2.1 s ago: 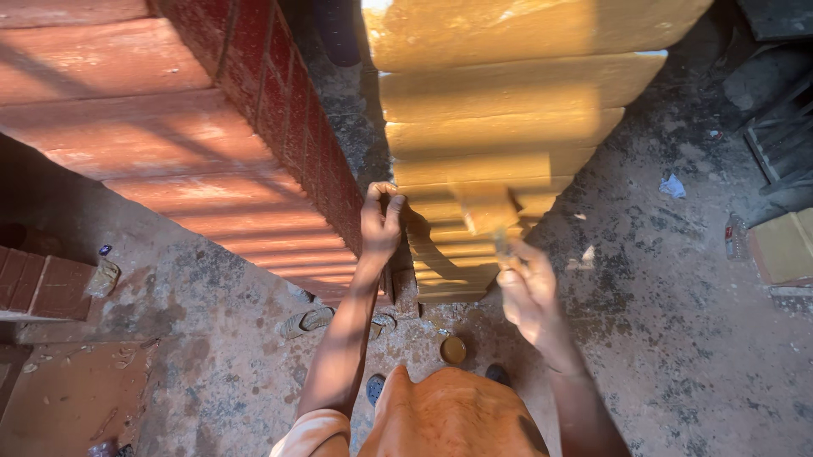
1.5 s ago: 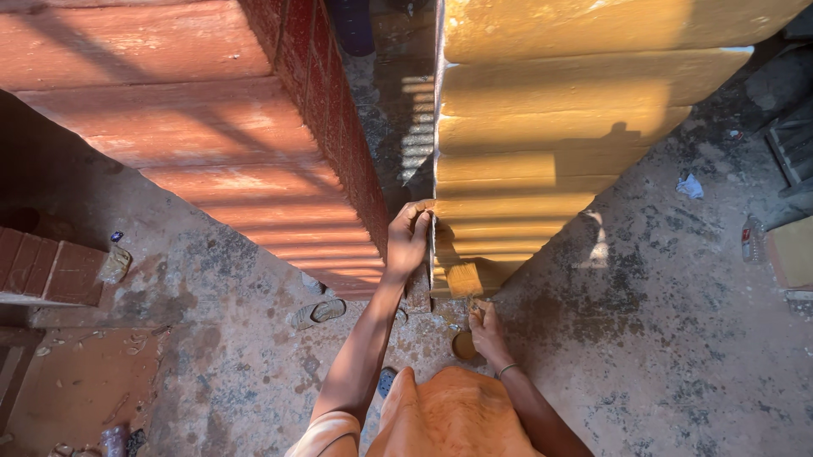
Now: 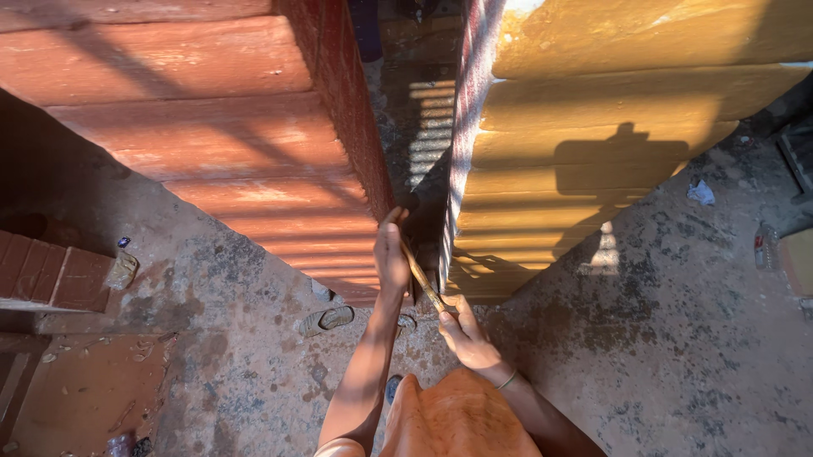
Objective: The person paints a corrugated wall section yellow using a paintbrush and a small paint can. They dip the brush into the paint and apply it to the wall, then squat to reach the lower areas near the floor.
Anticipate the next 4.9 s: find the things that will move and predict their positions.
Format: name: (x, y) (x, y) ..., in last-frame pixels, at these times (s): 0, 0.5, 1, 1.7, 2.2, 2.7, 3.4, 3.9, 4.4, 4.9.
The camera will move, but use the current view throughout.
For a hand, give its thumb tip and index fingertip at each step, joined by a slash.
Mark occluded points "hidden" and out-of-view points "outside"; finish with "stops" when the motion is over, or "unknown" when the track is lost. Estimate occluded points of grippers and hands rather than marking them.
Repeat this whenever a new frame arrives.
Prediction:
wide yellow-coated paintbrush: (420, 275) (567, 262) (443, 268) (483, 264) (481, 253) (509, 226) (537, 241) (541, 259) (646, 260) (472, 256)
left hand: (390, 226)/(398, 208) (408, 228)/(419, 212) (391, 232)/(401, 210) (428, 232)/(437, 215) (429, 232)/(440, 216) (431, 231)/(441, 213) (433, 232)/(444, 215) (449, 233)/(455, 215) (439, 233)/(454, 216) (404, 239)/(418, 216)
right hand: (446, 310)/(442, 300) (557, 306)/(552, 301) (462, 307)/(466, 289) (505, 299)/(495, 292) (496, 290)/(491, 283) (539, 288)/(530, 265) (563, 294)/(554, 286) (537, 294)/(536, 295) (637, 303)/(635, 294) (498, 304)/(490, 296)

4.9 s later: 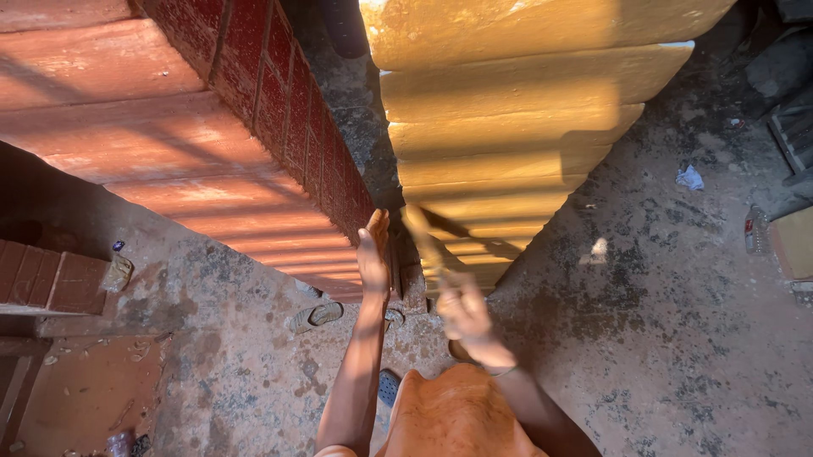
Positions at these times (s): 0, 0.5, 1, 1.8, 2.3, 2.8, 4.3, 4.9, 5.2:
wide yellow-coated paintbrush: (427, 245) (508, 245) (540, 250) (515, 256) (434, 283) (572, 259) (650, 244) (537, 204) (667, 215)
left hand: (360, 231)/(379, 210) (402, 233)/(414, 212) (399, 227)/(413, 210) (407, 232)/(413, 208) (408, 233)/(416, 211) (415, 234)/(412, 208) (408, 238)/(410, 213) (403, 232)/(404, 209) (420, 231)/(407, 197)
right hand: (452, 291)/(444, 283) (492, 294)/(500, 276) (548, 285)/(544, 281) (517, 286)/(513, 274) (448, 302)/(448, 292) (558, 288)/(557, 285) (629, 283)/(618, 282) (532, 280)/(543, 242) (636, 268)/(634, 261)

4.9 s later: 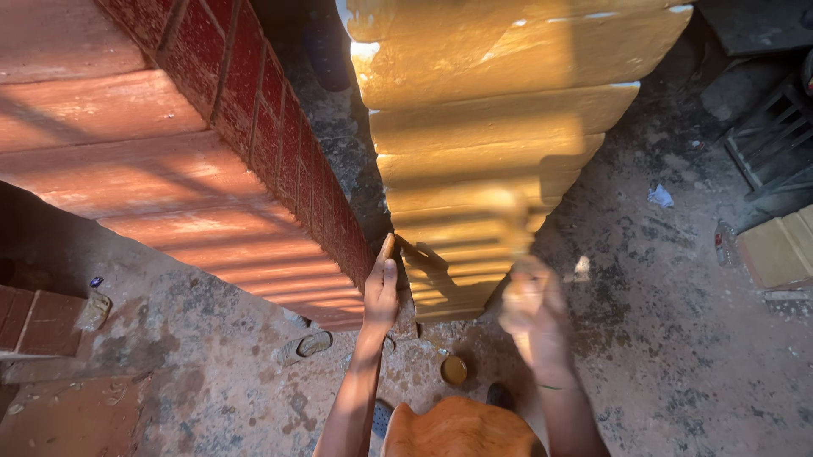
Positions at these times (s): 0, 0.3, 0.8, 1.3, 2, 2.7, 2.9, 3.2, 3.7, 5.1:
wide yellow-coated paintbrush: (516, 228) (634, 235) (513, 194) (526, 188) (569, 190) (514, 280) (522, 274) (606, 201) (483, 291) (445, 211)
left hand: (390, 259)/(391, 236) (407, 258)/(393, 225) (400, 256)/(390, 225) (408, 254)/(393, 223) (407, 251)/(391, 222) (411, 253)/(394, 221) (408, 251)/(392, 222) (409, 253)/(393, 224) (407, 254)/(392, 222) (392, 258)/(397, 237)
right hand: (515, 301)/(523, 264) (610, 286)/(607, 279) (541, 268)/(535, 245) (522, 289)/(514, 247) (544, 275)/(561, 239) (520, 315)/(521, 302) (534, 309)/(528, 293) (611, 294)/(621, 258) (489, 331)/(487, 310) (451, 288)/(447, 261)

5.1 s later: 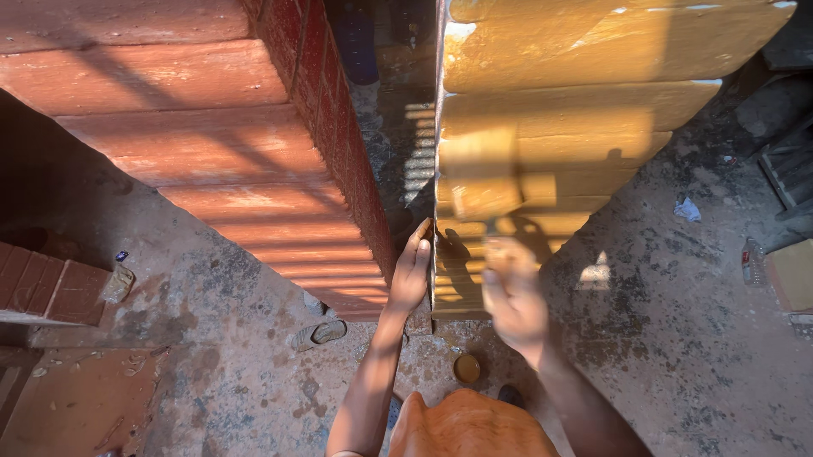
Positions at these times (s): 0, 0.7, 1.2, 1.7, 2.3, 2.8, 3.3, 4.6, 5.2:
wide yellow-coated paintbrush: (488, 197) (480, 282) (563, 232) (521, 243) (599, 204) (514, 291) (509, 213) (457, 268) (542, 221)
left hand: (425, 241)/(431, 221) (499, 325)/(507, 330) (569, 275)/(581, 272) (520, 272)/(521, 271) (598, 271)/(591, 260) (513, 314)/(526, 322) (500, 267)/(508, 274) (457, 297)/(469, 309) (551, 299)/(543, 290)
right hand: (488, 274)/(486, 247) (505, 338)/(503, 317) (649, 163)/(696, 125) (627, 168)/(632, 143) (629, 171)/(627, 149) (622, 172)/(626, 147) (624, 168)/(629, 151) (631, 172)/(630, 155) (625, 171)/(621, 154)

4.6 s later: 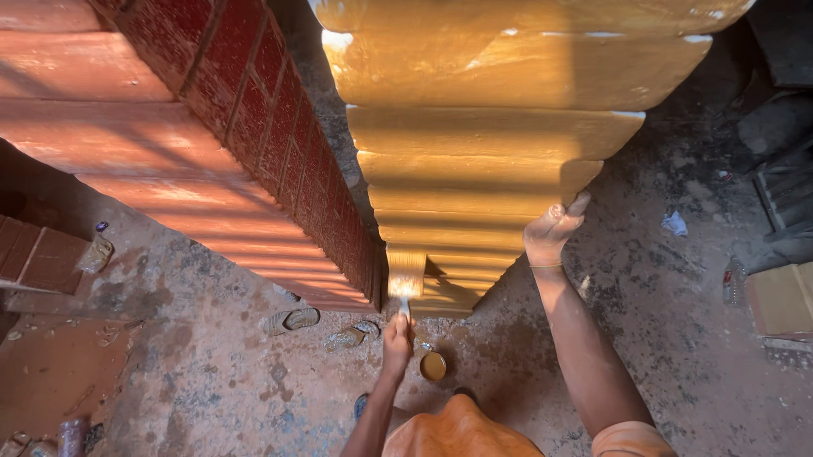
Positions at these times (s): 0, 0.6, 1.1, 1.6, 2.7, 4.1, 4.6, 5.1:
wide yellow-coated paintbrush: (405, 282) (456, 251) (468, 295) (486, 247) (464, 293) (452, 235) (427, 305) (402, 230)
left hand: (401, 312)/(414, 324) (454, 334)/(451, 323) (464, 332)/(470, 338) (479, 285)/(484, 294) (457, 328)/(468, 336) (443, 302)/(459, 301) (426, 331)/(438, 336) (393, 298)/(413, 298)

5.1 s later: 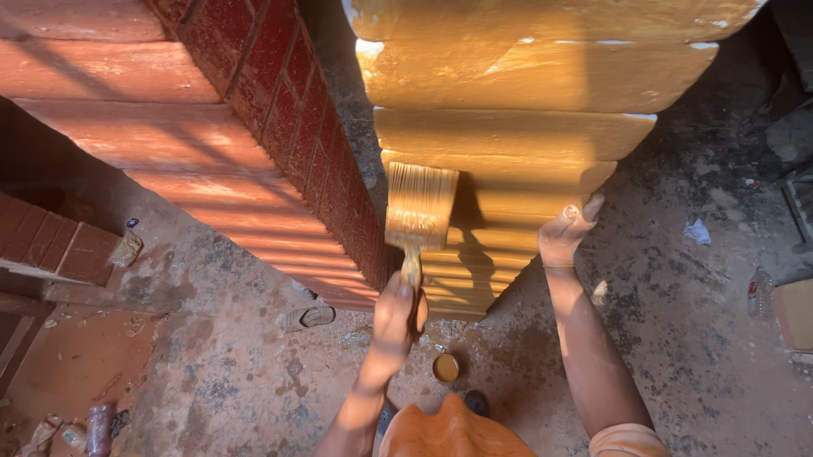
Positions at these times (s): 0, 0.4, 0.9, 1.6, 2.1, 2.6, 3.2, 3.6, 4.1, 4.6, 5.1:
wide yellow-coated paintbrush: (417, 225) (402, 302) (383, 216) (412, 244) (438, 285) (451, 244) (422, 309) (445, 322) (487, 374) (448, 391) (472, 392)
left hand: (404, 292)/(424, 293) (398, 323)/(409, 330) (375, 281)/(389, 287) (400, 309)/(409, 315) (431, 322)/(439, 334) (432, 304)/(446, 310) (418, 335)/(427, 349) (428, 364)/(430, 367) (408, 393)/(406, 356) (394, 397)/(385, 361) (390, 390)/(386, 354)
right hand: (571, 207)/(580, 184) (571, 212)/(577, 193) (570, 211)/(577, 193) (572, 212)/(586, 188) (573, 212)/(582, 191) (567, 207)/(574, 189) (563, 216)/(566, 210) (434, 353)/(426, 351) (483, 416)/(495, 405) (454, 419)/(465, 398) (466, 421)/(483, 412)

